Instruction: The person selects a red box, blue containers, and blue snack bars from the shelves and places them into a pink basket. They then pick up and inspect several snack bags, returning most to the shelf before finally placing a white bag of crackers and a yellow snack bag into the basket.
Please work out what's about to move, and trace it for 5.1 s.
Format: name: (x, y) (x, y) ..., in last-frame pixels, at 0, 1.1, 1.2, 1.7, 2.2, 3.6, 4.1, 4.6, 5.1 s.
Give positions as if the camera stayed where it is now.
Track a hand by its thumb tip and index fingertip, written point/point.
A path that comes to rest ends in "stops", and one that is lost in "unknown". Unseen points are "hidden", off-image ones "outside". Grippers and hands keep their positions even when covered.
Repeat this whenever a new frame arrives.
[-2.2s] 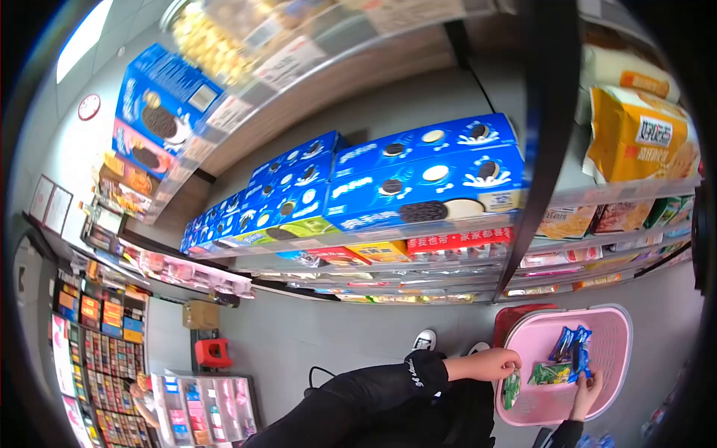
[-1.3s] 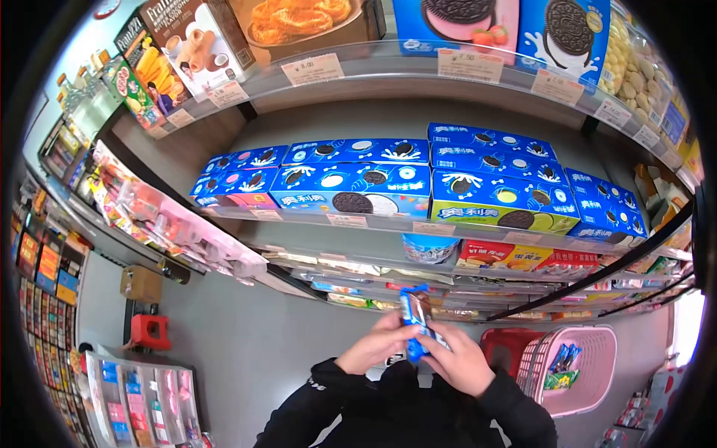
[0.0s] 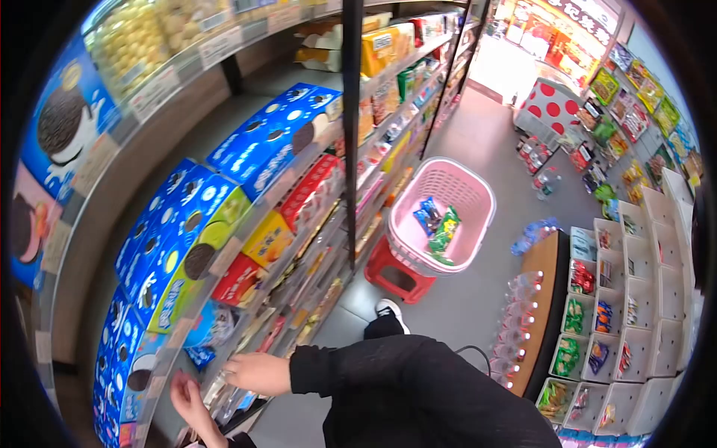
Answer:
blue and brown snack bar: (431, 213) (431, 213) (431, 213) (430, 209) (426, 214) (187, 379) stops
left hand: (188, 381)/(182, 374) (408, 217)/(409, 213) (408, 218)/(409, 214) (407, 234)/(407, 230) (416, 222)/(413, 216) (174, 372)/(174, 367) (180, 381)/(177, 379) (279, 360)/(274, 350) (409, 242)/(408, 233)
right hand: (250, 385)/(238, 379) (430, 223)/(433, 221) (428, 224)/(431, 218) (426, 225)/(430, 224) (433, 219)/(433, 218) (197, 389)/(175, 380) (212, 395)/(198, 392) (340, 306)/(329, 300) (439, 225)/(434, 222)

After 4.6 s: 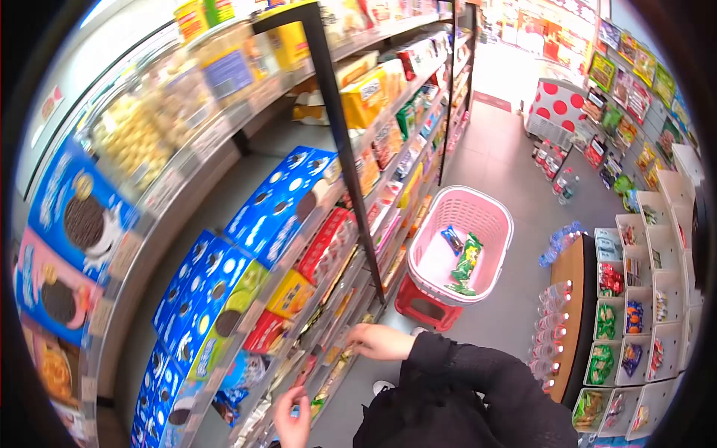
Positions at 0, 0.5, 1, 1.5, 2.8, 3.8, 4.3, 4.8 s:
blue and brown snack bar: (453, 239) (453, 239) (453, 239) (443, 240) (325, 423) (227, 445) (217, 421) (217, 425)
left hand: (304, 400)/(300, 391) (422, 284)/(421, 275) (448, 251)/(447, 247) (442, 258)/(440, 255) (311, 412)/(321, 396) outside/(230, 443) (208, 417)/(206, 413) (203, 437)/(198, 432)
right hand: (359, 350)/(349, 344) (455, 258)/(451, 255) (459, 240)/(458, 239) (448, 245)/(450, 240) (330, 409)/(302, 410) outside/(223, 444) (221, 426)/(203, 415) (250, 439)/(238, 435)

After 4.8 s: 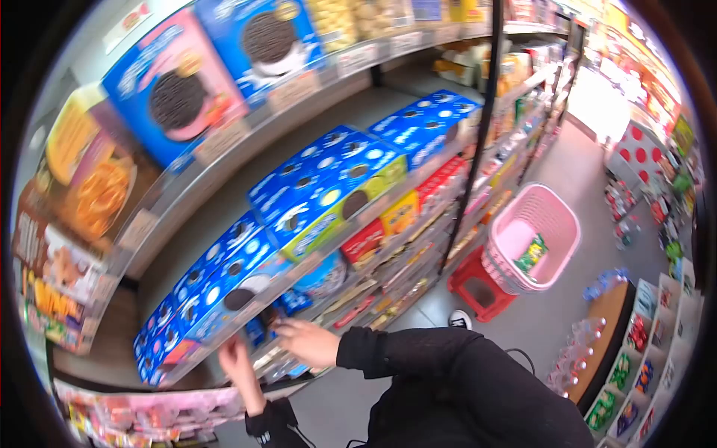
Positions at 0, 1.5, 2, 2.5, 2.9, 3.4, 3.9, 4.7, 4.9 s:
green and yellow snack bag: hidden (521, 263) (546, 204) (506, 219) (389, 327) (338, 367) (354, 375) (285, 383) (242, 379)
left hand: (237, 340)/(233, 334) (506, 242)/(504, 240) (526, 232)/(514, 216) (495, 248)/(483, 206) (405, 349)/(395, 323) (333, 378)/(340, 361) (354, 392)/(356, 378) (288, 411)/(281, 395) (242, 402)/(229, 385)
right hand: (297, 352)/(285, 344) (532, 261)/(531, 260) (559, 202)/(559, 202) (531, 208)/(532, 204) (428, 313)/(418, 302) (372, 385)/(363, 375) (390, 391)/(381, 383) (315, 401)/(308, 388) (257, 389)/(254, 375)

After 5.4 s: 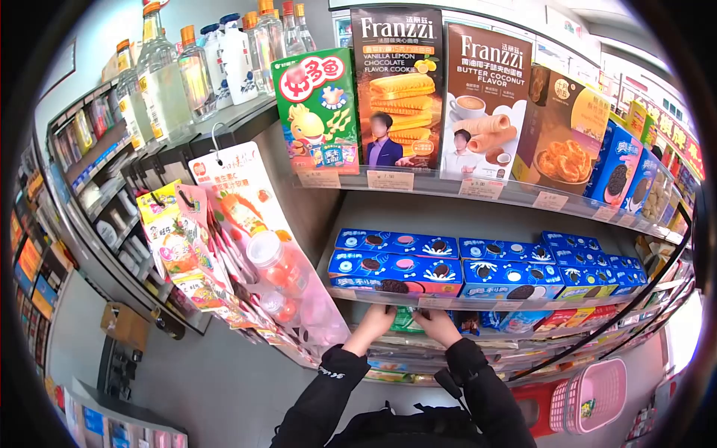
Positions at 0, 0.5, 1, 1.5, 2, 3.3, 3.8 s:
green and yellow snack bag: (587, 408) (587, 408) (587, 408) (587, 408) (577, 411) (617, 358) (552, 371)
left hand: (396, 307)/(393, 296) (395, 324)/(396, 311) (498, 362)/(498, 357) (570, 380)/(570, 378) (559, 388)/(557, 387) (616, 377)/(612, 361) (556, 385)/(548, 368)
right hand: (413, 316)/(417, 306) (438, 353)/(437, 335) (531, 385)/(527, 377) (591, 392)/(593, 395) (567, 410)/(567, 422) (618, 381)/(626, 360) (566, 398)/(569, 370)

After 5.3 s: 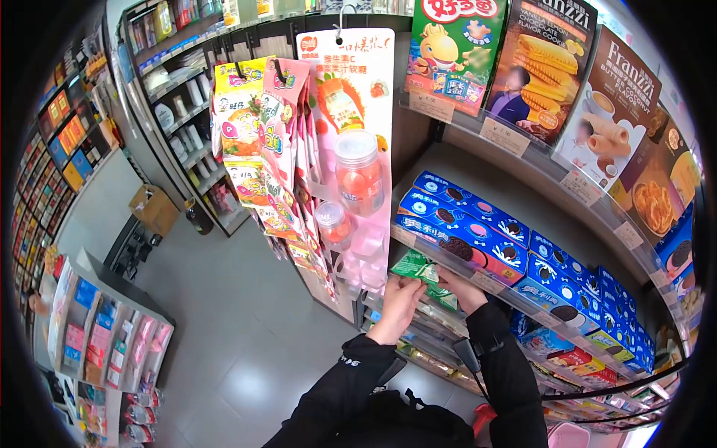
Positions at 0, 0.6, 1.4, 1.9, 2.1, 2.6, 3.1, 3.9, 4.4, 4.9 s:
green and yellow snack bag: (423, 274) (410, 270) stops
red and white rice cracker bag: hidden hidden hidden hidden hidden (573, 389) (576, 396) (536, 421) (515, 435) outside
left hand: (418, 280)/(415, 268) (413, 307)/(406, 284) (480, 374)/(485, 369) (536, 407)/(537, 402) (550, 411)/(549, 407) (542, 415)/(541, 411) (559, 386)/(559, 391) (537, 419)/(529, 414) (508, 430)/(502, 423) (501, 445)/(501, 438)
right hand: (440, 267)/(438, 261) (432, 297)/(430, 280) (523, 405)/(520, 395) (559, 397)/(555, 394) (564, 388)/(557, 388) (567, 382)/(562, 383) (566, 407)/(564, 403) (547, 432)/(538, 431) outside/(512, 446) outside

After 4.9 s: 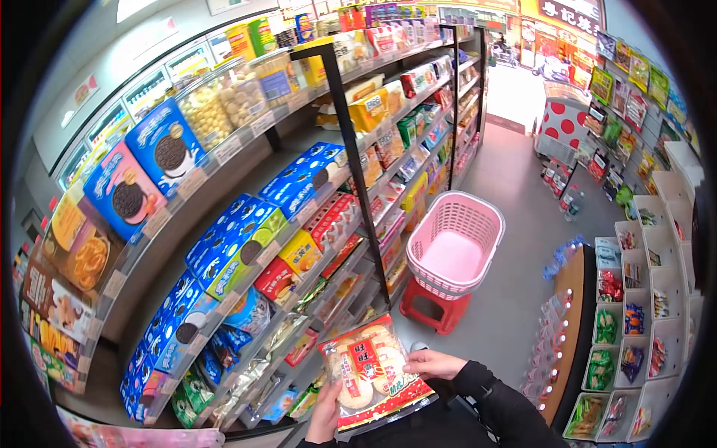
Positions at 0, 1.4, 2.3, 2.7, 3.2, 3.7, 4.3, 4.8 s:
red and white rice cracker bag: (371, 371) (452, 232) (445, 261) (443, 247) stops
red and white rice cracker bag: hidden hidden hidden hidden hidden hidden (346, 253) (380, 269)
left hand: (340, 383)/(343, 373) (434, 237)/(438, 244) (420, 252)/(420, 254) (363, 270)/(361, 271) (332, 285)/(321, 275) (334, 300)/(320, 287) (319, 292)/(329, 297) (365, 287)/(362, 284)
right hand: (405, 368)/(399, 369) (466, 235)/(464, 239) (455, 266)/(455, 267) (397, 252)/(391, 251) (352, 250)/(349, 246) (356, 251)/(351, 245) (366, 246)/(362, 246) (416, 262)/(409, 268)

